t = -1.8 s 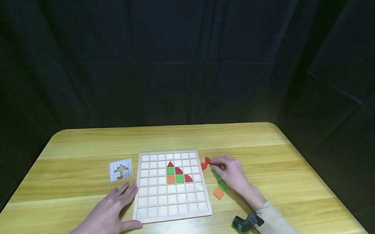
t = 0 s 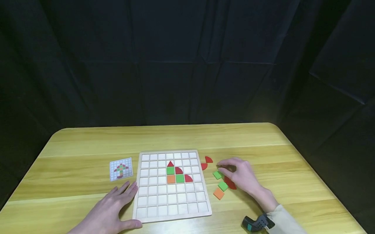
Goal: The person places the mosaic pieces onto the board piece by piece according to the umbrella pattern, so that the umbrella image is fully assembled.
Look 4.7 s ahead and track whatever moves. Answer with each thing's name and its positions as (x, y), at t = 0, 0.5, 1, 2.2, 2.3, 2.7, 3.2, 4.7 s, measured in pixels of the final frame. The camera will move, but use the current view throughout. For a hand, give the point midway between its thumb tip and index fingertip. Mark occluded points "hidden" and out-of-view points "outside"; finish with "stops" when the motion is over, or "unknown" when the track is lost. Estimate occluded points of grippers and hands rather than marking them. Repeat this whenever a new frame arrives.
red quarter-circle tile: (204, 166) (204, 164) (202, 161) (203, 162) (202, 162) (202, 160) (204, 158) (174, 168)
right hand: (223, 165) (212, 163) (208, 159) (212, 161) (210, 160) (210, 158) (212, 159) (183, 165)

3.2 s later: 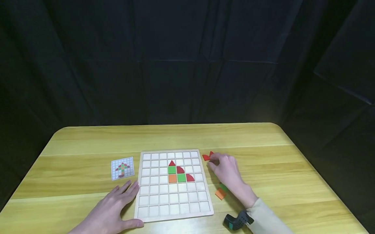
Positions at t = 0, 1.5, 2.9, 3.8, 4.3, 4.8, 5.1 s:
red quarter-circle tile: (206, 157) (176, 167) (164, 171) stops
green square tile: (219, 174) (219, 174) (219, 174) (220, 175) (221, 170) (216, 170) (200, 175)
right hand: (214, 159) (184, 164) (177, 169) (225, 172) (228, 168) (223, 169) (209, 173)

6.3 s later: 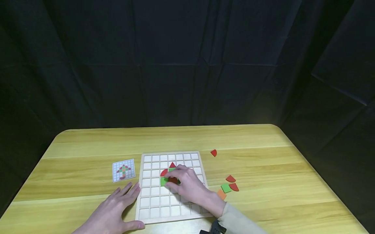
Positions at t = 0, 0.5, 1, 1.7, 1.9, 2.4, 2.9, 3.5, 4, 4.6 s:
red quarter-circle tile: (230, 179) (230, 179) (230, 179) (230, 179) (229, 179) (220, 177) (205, 176) (168, 183) (164, 181) (153, 182)
right hand: (172, 178) (173, 178) (199, 172) (239, 171) (236, 173) (226, 173) (211, 173) (176, 179) (172, 178) (161, 179)

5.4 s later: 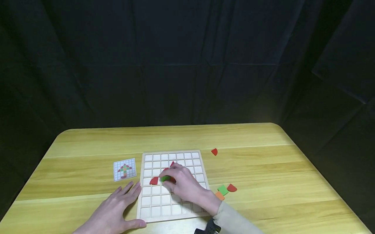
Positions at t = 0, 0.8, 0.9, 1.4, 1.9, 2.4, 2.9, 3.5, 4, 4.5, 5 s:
green square tile: (223, 190) (223, 190) (223, 190) (223, 190) (223, 190) (223, 190) (223, 190) (217, 183) (193, 183) (177, 187) (175, 188)
right hand: (169, 177) (164, 178) (165, 178) (165, 177) (168, 177) (206, 179) (228, 185) (224, 180) (201, 181) (186, 184) (183, 185)

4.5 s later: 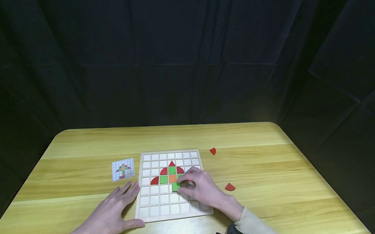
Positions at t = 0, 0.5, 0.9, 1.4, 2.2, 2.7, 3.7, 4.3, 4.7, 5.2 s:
orange square tile: (216, 196) (216, 196) (216, 196) (216, 196) (215, 195) (211, 190) (174, 197) stops
right hand: (185, 184) (182, 184) (183, 185) (206, 180) (222, 191) (218, 186) (183, 195) (203, 168) (218, 150) (220, 155)

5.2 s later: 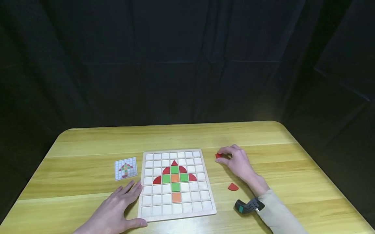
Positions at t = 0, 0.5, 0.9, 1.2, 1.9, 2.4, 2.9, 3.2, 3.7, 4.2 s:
red quarter-circle tile: (219, 156) (218, 158) (211, 164) (193, 185) (177, 209) stops
red quarter-circle tile: (233, 187) (233, 187) (233, 187) (233, 187) (233, 187) (233, 187) (232, 187) (225, 187) (183, 200) (168, 209)
right hand: (222, 154) (223, 157) (216, 163) (198, 183) (182, 207) (209, 191) (238, 182) (232, 185) (192, 198) (177, 207)

